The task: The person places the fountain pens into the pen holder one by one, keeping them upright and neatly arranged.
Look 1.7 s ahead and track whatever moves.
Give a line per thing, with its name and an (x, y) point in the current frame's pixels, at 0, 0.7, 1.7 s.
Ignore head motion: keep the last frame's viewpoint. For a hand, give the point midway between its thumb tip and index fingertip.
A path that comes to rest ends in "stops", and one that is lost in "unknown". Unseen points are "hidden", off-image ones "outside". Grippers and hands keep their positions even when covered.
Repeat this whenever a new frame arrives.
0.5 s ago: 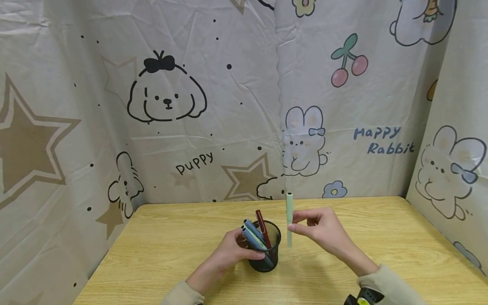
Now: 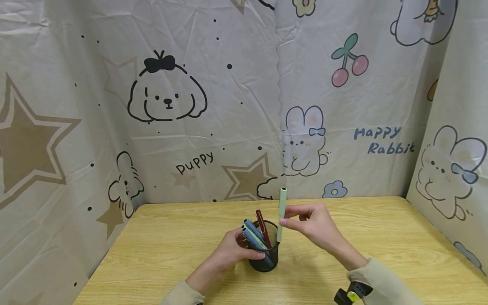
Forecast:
light green fountain pen: (281, 215) (271, 223) (266, 232)
right hand: (277, 217) (267, 222) (264, 231)

